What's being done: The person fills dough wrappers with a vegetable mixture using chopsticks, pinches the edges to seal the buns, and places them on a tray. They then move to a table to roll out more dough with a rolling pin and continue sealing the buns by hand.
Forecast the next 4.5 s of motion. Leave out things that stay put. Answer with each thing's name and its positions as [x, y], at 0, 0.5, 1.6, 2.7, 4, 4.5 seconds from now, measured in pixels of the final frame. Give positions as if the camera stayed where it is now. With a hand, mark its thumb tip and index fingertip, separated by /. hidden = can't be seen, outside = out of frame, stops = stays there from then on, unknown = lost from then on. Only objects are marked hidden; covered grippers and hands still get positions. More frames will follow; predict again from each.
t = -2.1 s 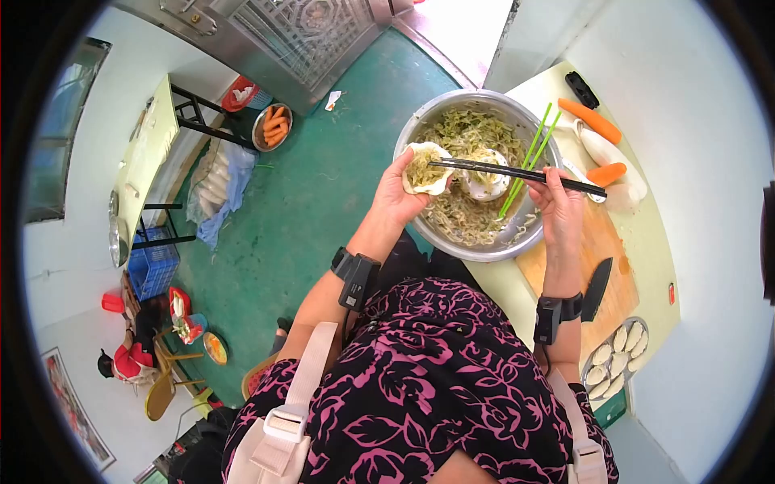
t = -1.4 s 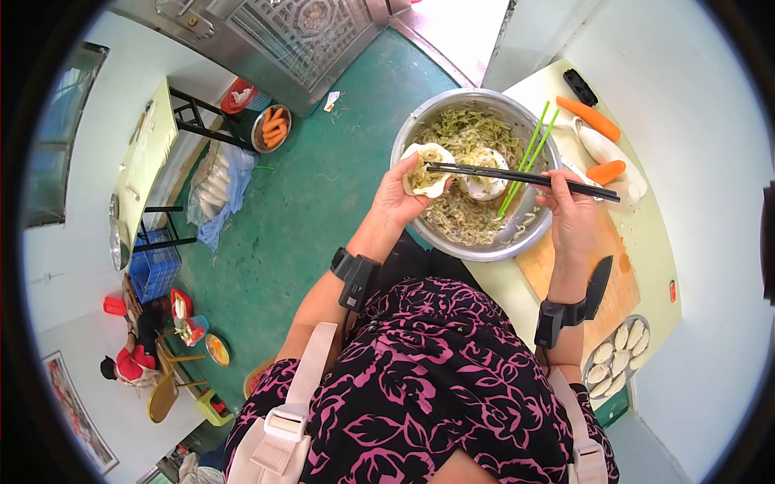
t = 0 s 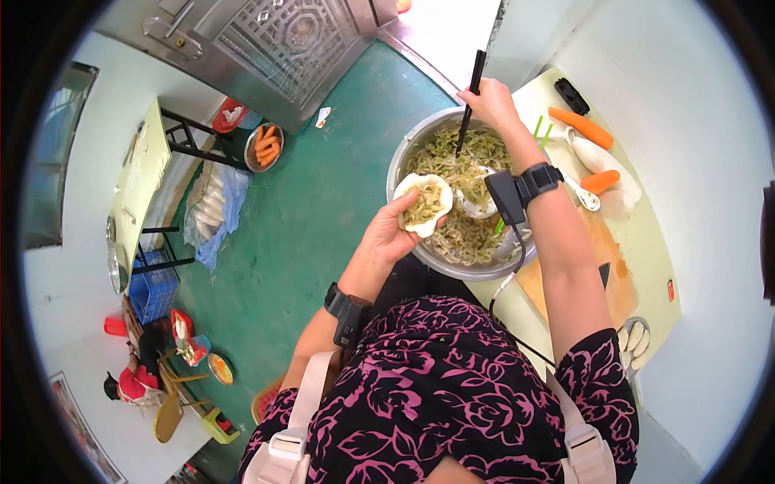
vegetable-filled dough bun: [423, 203] [437, 201] [451, 227] [455, 231] [486, 244] [477, 243]
left hand: [415, 193]/[425, 180] [429, 189]/[441, 179] [448, 213]/[460, 205] [448, 220]/[464, 214] [480, 230]/[493, 224] [469, 230]/[484, 223]
right hand: [461, 94]/[472, 94] [486, 156]/[457, 172] [480, 218]/[478, 221] [511, 215]/[514, 206] [504, 259]/[506, 239] [507, 264]/[511, 249]

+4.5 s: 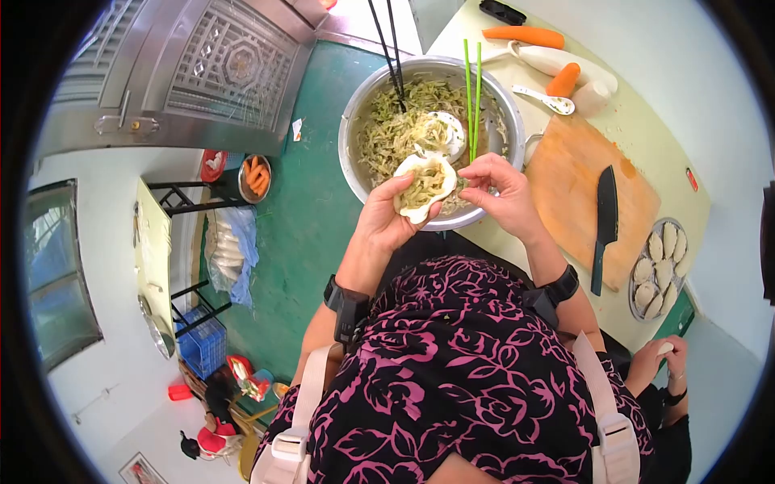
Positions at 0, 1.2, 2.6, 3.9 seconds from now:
vegetable-filled dough bun: [424, 185] [405, 192] [407, 190] [412, 204]
left hand: [409, 175]/[428, 163] [404, 182]/[417, 162] [404, 178]/[413, 162] [414, 189]/[427, 178]
right hand: [464, 195]/[461, 177] [433, 182]/[427, 178] [444, 189]/[443, 181] [434, 193]/[431, 170]

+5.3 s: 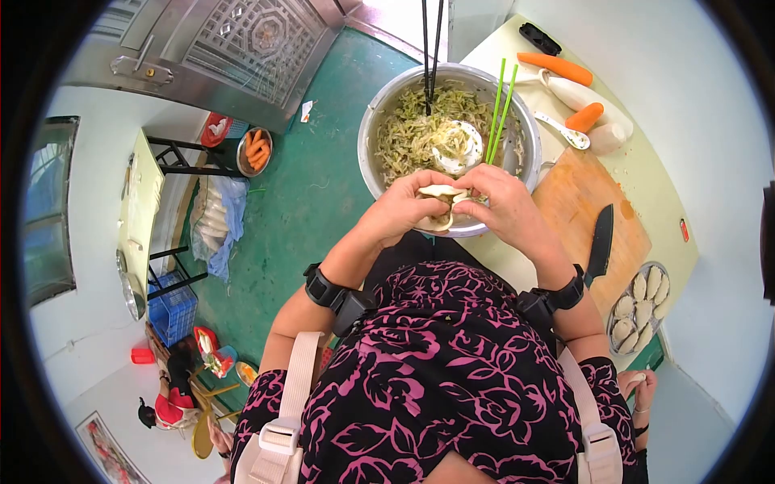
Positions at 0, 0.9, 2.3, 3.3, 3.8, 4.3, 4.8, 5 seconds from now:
vegetable-filled dough bun: [441, 204] [441, 205] [448, 196] [462, 193] [463, 199] [467, 190] [468, 179] [472, 189]
left hand: [447, 208]/[454, 188] [445, 202]/[456, 189] [447, 185]/[457, 171] [448, 181]/[456, 177] [459, 184]/[463, 176] [450, 179]/[451, 153] [463, 169]/[471, 152] [464, 174]/[475, 162]
right hand: [461, 208]/[463, 188] [458, 213]/[460, 191] [469, 204]/[474, 195] [481, 187]/[489, 181] [475, 195]/[474, 177] [483, 184]/[492, 181] stops

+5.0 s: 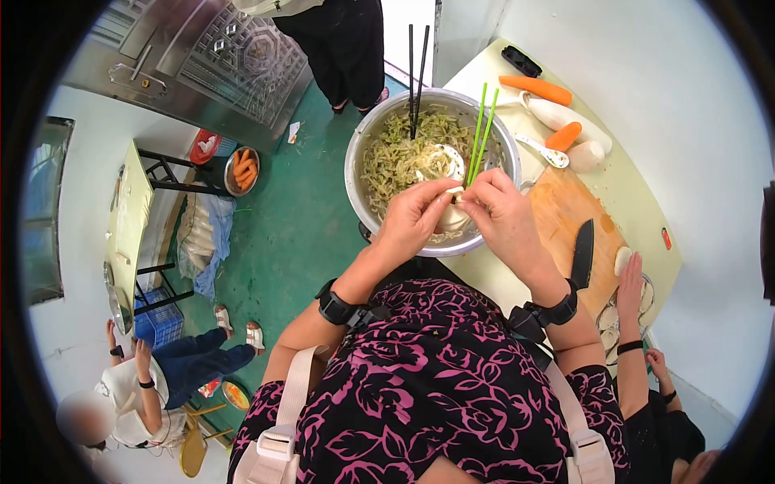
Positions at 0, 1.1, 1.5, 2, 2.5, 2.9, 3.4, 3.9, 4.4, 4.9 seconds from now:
vegetable-filled dough bun: [453, 209] [449, 194] [451, 202] [459, 202] [453, 202] [456, 208] [457, 195] [451, 206] [454, 221] [462, 214]
left hand: [445, 196]/[456, 184] [437, 179]/[456, 169] [446, 181]/[465, 178] [439, 180]/[462, 172] [444, 188]/[463, 176] [449, 188]/[472, 182] [443, 178]/[459, 156] [443, 178]/[472, 177] [450, 178]/[478, 199] [455, 182]/[482, 197]
right hand: [467, 204]/[471, 197] [470, 192]/[472, 187] [469, 201]/[470, 192] [479, 196]/[478, 187] [474, 208]/[479, 204] [475, 215]/[473, 201] [479, 197]/[482, 194] [473, 226]/[476, 215] [477, 228]/[473, 219] [481, 229]/[486, 199]

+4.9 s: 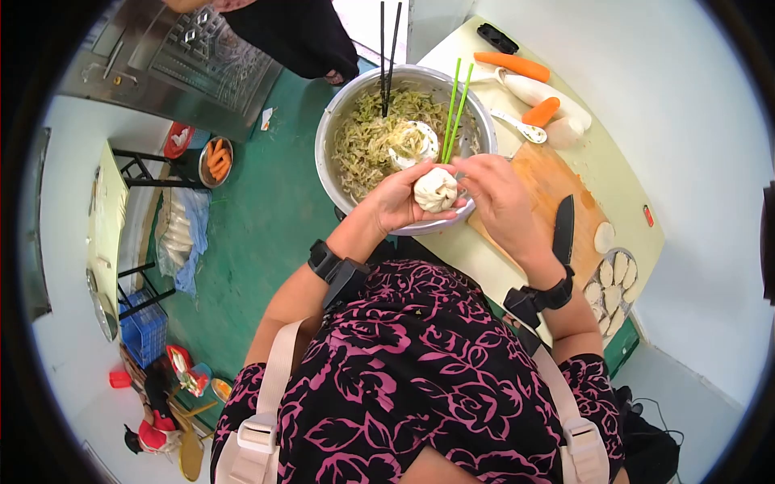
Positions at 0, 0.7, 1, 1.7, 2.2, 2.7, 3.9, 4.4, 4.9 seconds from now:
vegetable-filled dough bun: [436, 190] [475, 186] [482, 192] [498, 204] [537, 240] [553, 291] [578, 313] [598, 260] [595, 260]
left hand: [428, 157]/[457, 172] [453, 156]/[478, 165] [472, 179]/[482, 178] [489, 199]/[494, 197] [514, 226]/[517, 215] [538, 251]/[545, 239] [505, 206]/[505, 204] [488, 197]/[487, 194] [488, 188]/[488, 186]
right hand: [456, 204]/[460, 172] [450, 209]/[479, 163] [452, 217]/[482, 165] [460, 225]/[487, 179] [523, 221]/[513, 207] [560, 291]/[558, 272] [586, 322]/[584, 309] [605, 254]/[598, 250] [603, 250]/[593, 256]

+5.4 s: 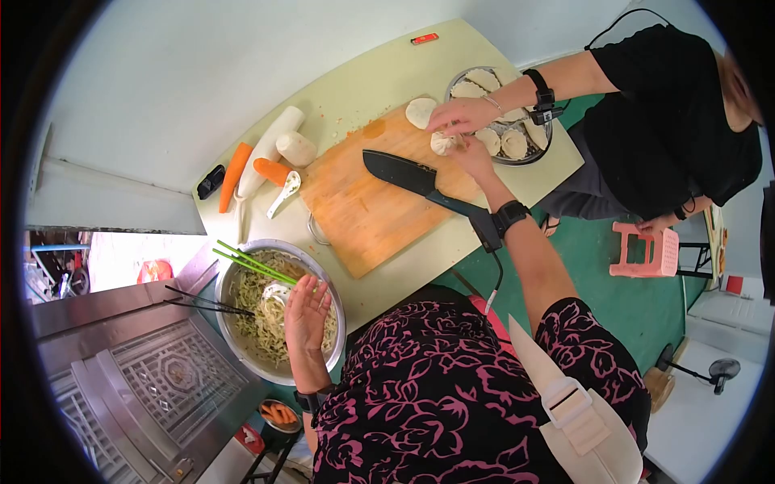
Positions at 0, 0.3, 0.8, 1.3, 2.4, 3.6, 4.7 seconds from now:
vegetable-filled dough bun: [443, 143] [446, 143] [517, 147] [517, 147] [517, 147] hidden hidden
flat round dough wrapper: [421, 113] [421, 113] [421, 113] [421, 113] [424, 119] [399, 154] [332, 262]
left hand: [300, 287]/[306, 277] [303, 288]/[311, 277] [297, 292]/[302, 281] [272, 295]/[283, 297] [278, 315]/[285, 311] [282, 303]/[290, 298] [315, 277]/[321, 251]
right hand: [447, 148]/[460, 144] [440, 156]/[455, 143] [463, 176]/[484, 170] [438, 156]/[443, 151] [422, 117]/[427, 105] [413, 143]/[396, 140] [336, 241]/[326, 244]

